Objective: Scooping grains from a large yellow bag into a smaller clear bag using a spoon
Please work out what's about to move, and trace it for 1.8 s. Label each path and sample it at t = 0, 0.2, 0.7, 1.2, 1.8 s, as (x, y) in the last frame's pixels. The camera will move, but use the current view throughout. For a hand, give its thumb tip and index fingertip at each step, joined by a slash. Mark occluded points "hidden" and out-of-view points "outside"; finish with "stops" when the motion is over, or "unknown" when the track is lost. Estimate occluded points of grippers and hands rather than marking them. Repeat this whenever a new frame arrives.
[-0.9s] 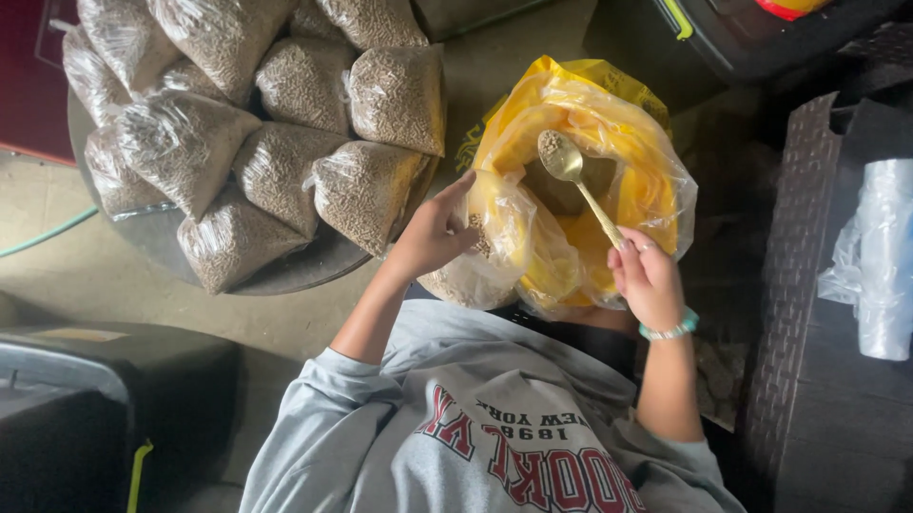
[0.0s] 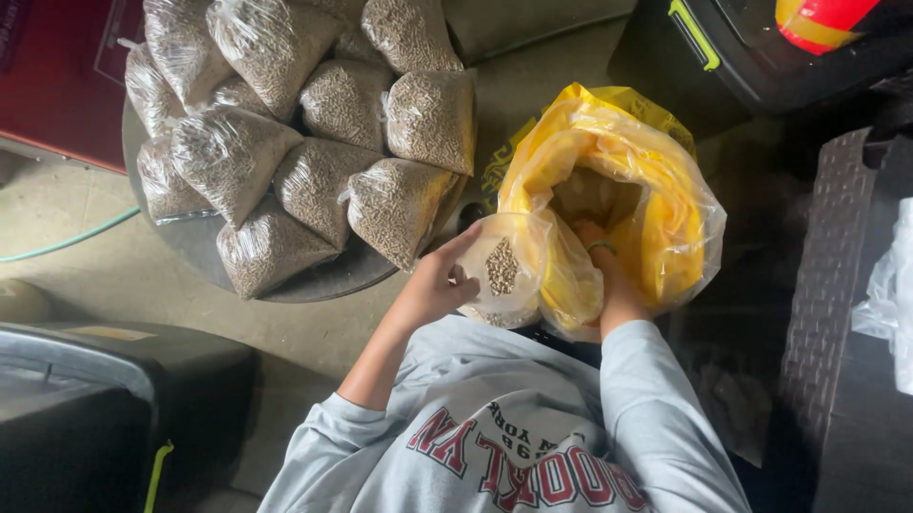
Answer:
metal spoon: hidden hidden (597, 204) (587, 234) hidden
left hand: (466, 285)/(474, 231) (469, 281)/(479, 227) (493, 263)/(507, 202) (503, 265)/(510, 200) (471, 299)/(477, 240)
right hand: (580, 235)/(575, 229) (573, 232)/(578, 227) (628, 247)/(619, 246) (652, 300)/(638, 278) (578, 238)/(579, 234)

